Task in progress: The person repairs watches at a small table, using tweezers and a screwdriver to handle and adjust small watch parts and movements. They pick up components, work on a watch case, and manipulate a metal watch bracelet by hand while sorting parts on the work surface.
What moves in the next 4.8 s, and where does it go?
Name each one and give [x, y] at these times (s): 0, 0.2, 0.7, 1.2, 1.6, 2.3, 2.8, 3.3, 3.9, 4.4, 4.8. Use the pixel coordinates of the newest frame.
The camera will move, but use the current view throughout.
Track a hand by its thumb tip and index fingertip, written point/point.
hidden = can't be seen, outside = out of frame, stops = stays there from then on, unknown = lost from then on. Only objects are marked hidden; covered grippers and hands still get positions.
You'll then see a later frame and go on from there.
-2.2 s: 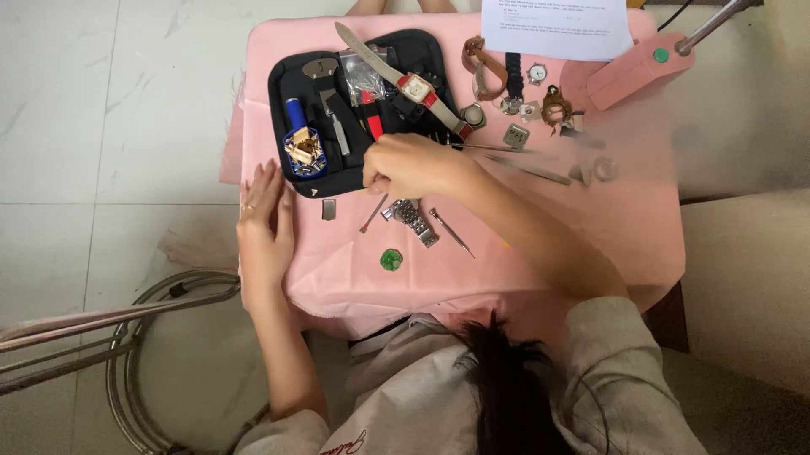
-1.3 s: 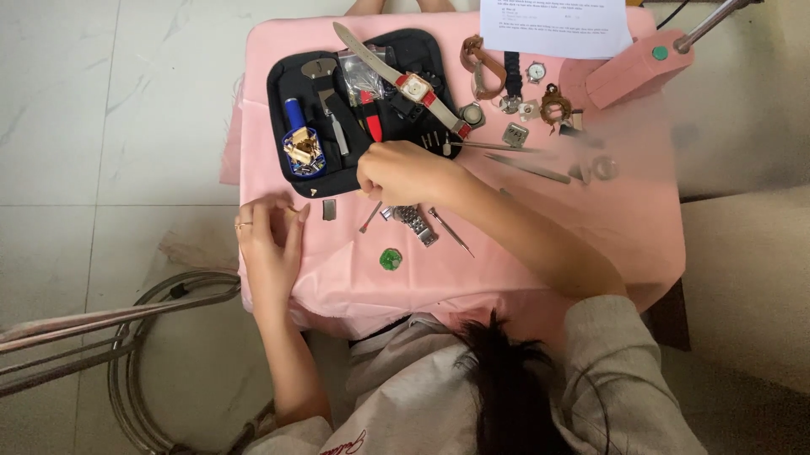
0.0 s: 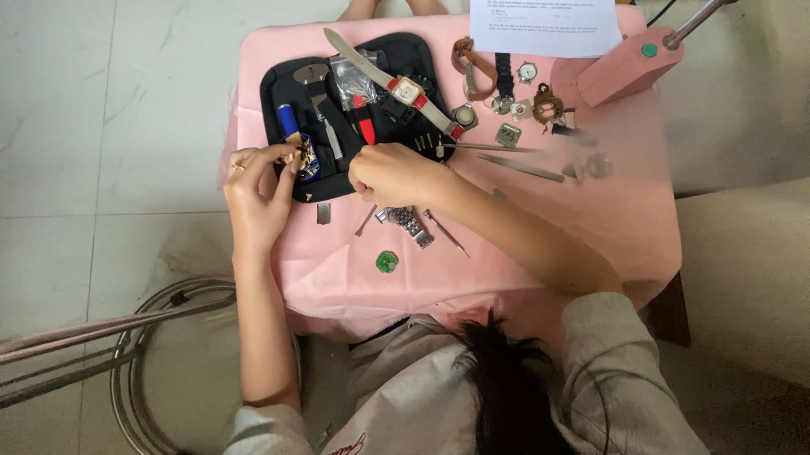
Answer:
small rectangular metal clasp cover: [323, 214] [323, 214] [323, 214] [323, 214] [323, 214] [323, 214] [323, 214] [330, 208] [338, 203] [339, 207] [337, 217]
tiny gold bracelet link: [309, 197] [309, 197] [309, 197] [309, 197] [309, 197] [309, 197] [308, 194] [303, 193] [292, 166] hidden hidden
left hand: [294, 164]/[295, 150] [287, 158]/[296, 149] [269, 199]/[260, 194] [284, 199]/[279, 207] [281, 158]/[277, 168] [304, 201]/[294, 197] [309, 199]/[303, 196] [303, 195]/[299, 197] [290, 170]/[289, 169] [327, 219]/[326, 208] [325, 220]/[325, 206]
right hand: [370, 201]/[373, 199] [370, 200]/[373, 197] [369, 200]/[368, 200] [370, 197]/[371, 203] [373, 203]/[371, 202] [321, 162]/[324, 163] [338, 198]/[337, 201] [347, 199]/[348, 201] [357, 193]/[355, 193] [387, 192]/[387, 198] [372, 195]/[373, 197]

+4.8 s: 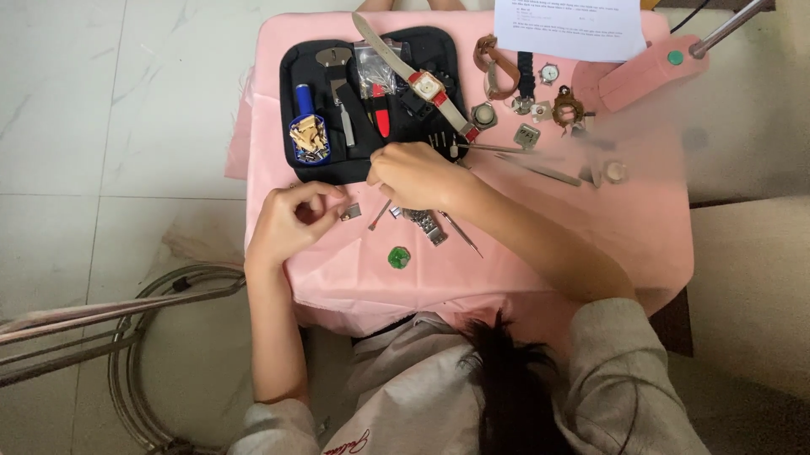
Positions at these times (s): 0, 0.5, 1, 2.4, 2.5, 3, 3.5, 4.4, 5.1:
left hand: [337, 213]/[338, 199] [328, 201]/[328, 198] [349, 218]/[335, 209] [296, 151]/[290, 158] [301, 150]/[297, 152] [272, 155]/[274, 155] [292, 164]/[293, 148] [299, 168]/[302, 153] [300, 170]/[291, 154]
right hand: [385, 191]/[386, 193] [363, 191]/[372, 182] [355, 196]/[362, 186] [351, 182]/[356, 175] [360, 195]/[361, 187] [352, 196]/[360, 186] [317, 149]/[322, 146] [332, 176]/[343, 170] [314, 141]/[319, 140]

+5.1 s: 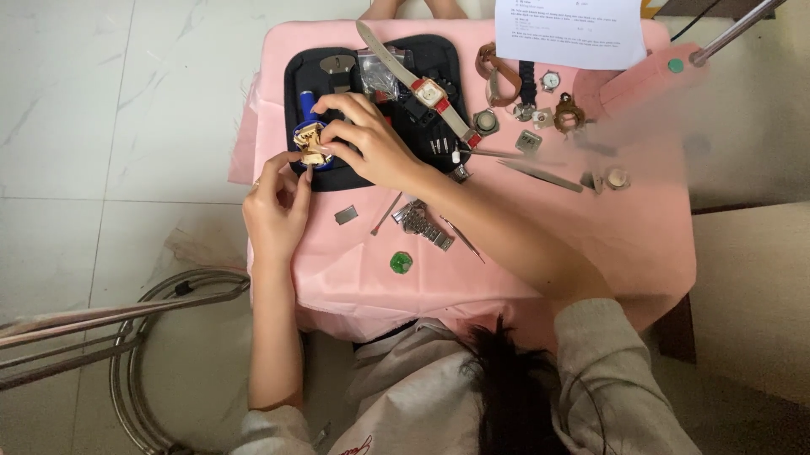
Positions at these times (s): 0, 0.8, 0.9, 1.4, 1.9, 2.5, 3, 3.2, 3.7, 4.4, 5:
yellow-handled case opener: hidden hidden hidden [509, 220] [509, 220] [509, 220] [509, 220] [509, 220] [509, 220] [569, 236] [590, 169]
steel bracelet watch: [414, 219] [414, 219] [414, 219] [414, 219] [414, 219] [414, 219] [414, 219] [414, 219] [464, 221] [467, 222] [473, 223]
left hand: [306, 172]/[298, 157] [303, 177]/[297, 160] [302, 176]/[296, 160] [299, 184]/[292, 172] [268, 189]/[260, 179] [310, 132]/[299, 115] [474, 127]/[469, 126] [480, 153]/[478, 147] [477, 185]/[477, 158] [465, 182]/[470, 166] [467, 193]/[482, 174]
right hand: [320, 145]/[326, 143] [349, 174]/[365, 151] [413, 250]/[429, 206] [618, 381]/[637, 389] [693, 413]/[657, 443] [525, 99]/[526, 95] [540, 128]/[552, 127] [532, 154]/[558, 144] [532, 154]/[553, 143] [532, 242]/[531, 216] [536, 176]/[531, 165]

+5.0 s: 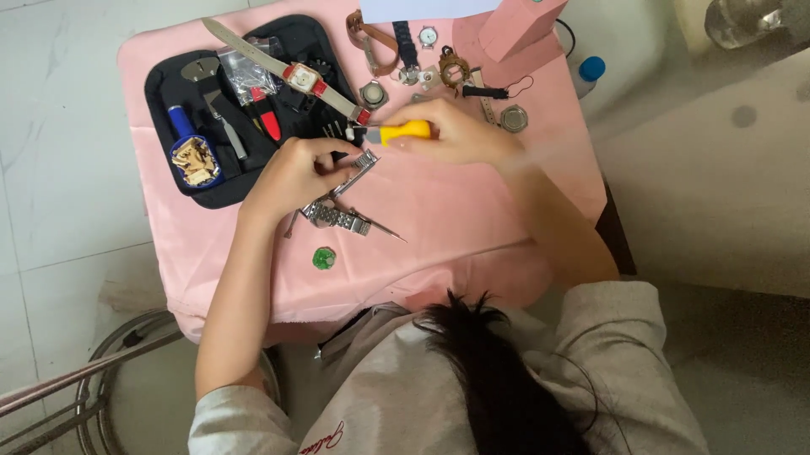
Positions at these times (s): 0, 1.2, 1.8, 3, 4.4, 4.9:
yellow-handled case opener: [401, 131] [411, 119] [412, 117] stops
left hand: [345, 178]/[355, 156] [338, 162]/[344, 159] [373, 192]/[371, 192] [346, 180]/[351, 181] [286, 128]/[281, 136] outside
right hand: [399, 146]/[392, 136] [400, 121]/[393, 113] stops

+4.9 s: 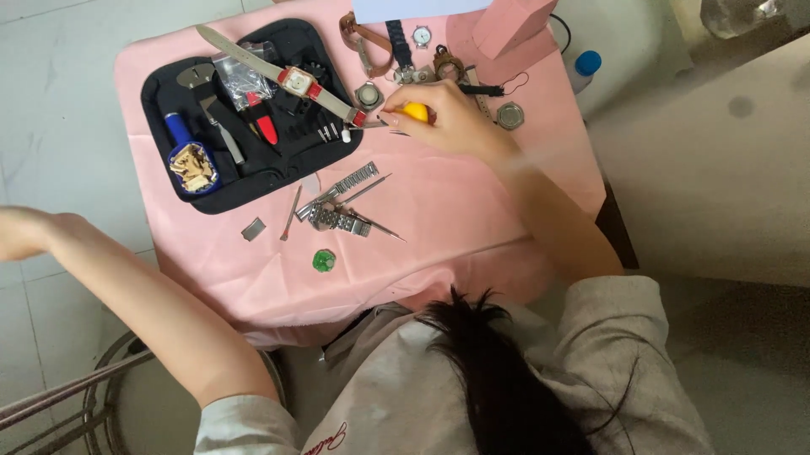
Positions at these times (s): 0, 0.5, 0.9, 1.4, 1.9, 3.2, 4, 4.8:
yellow-handled case opener: [410, 114] [404, 121] [400, 142] [394, 146] [396, 147] [395, 147] [377, 163] hidden
right hand: [389, 119]/[388, 112] [390, 122]/[389, 121] [379, 153]/[385, 158] [371, 153]/[385, 162] [370, 159]/[384, 159] [367, 163]/[382, 160] [358, 140]/[379, 159] [343, 145]/[330, 129]

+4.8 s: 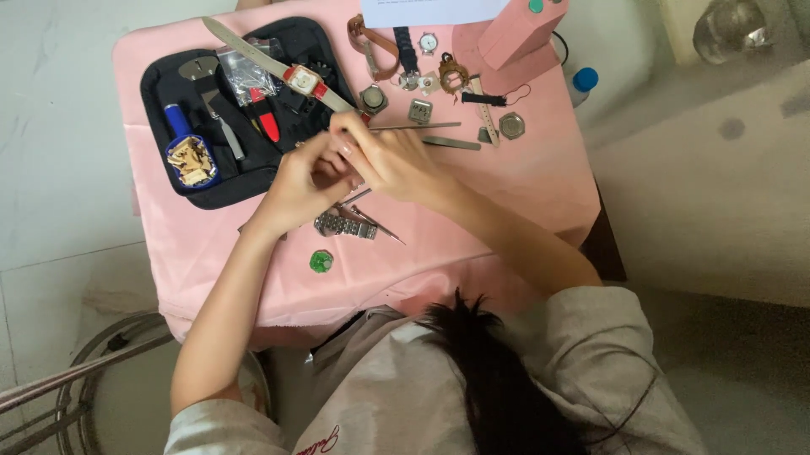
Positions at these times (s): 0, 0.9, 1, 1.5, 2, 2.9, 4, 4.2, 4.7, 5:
small watchmaker's hammer: [402, 126] [402, 126] [402, 126] [402, 126] [402, 129] [394, 136] [431, 141] [428, 147] [426, 152] [428, 155]
left hand: [355, 184]/[349, 157] [371, 180]/[371, 164] [371, 178]/[369, 165] [374, 178]/[374, 154] stops
right hand: [346, 147]/[334, 131] [394, 120]/[393, 48] [436, 99]/[433, 58] [441, 134]/[442, 121] [445, 125]/[448, 127] [440, 125]/[436, 144] [487, 127]/[484, 156] [485, 134]/[482, 161] stops

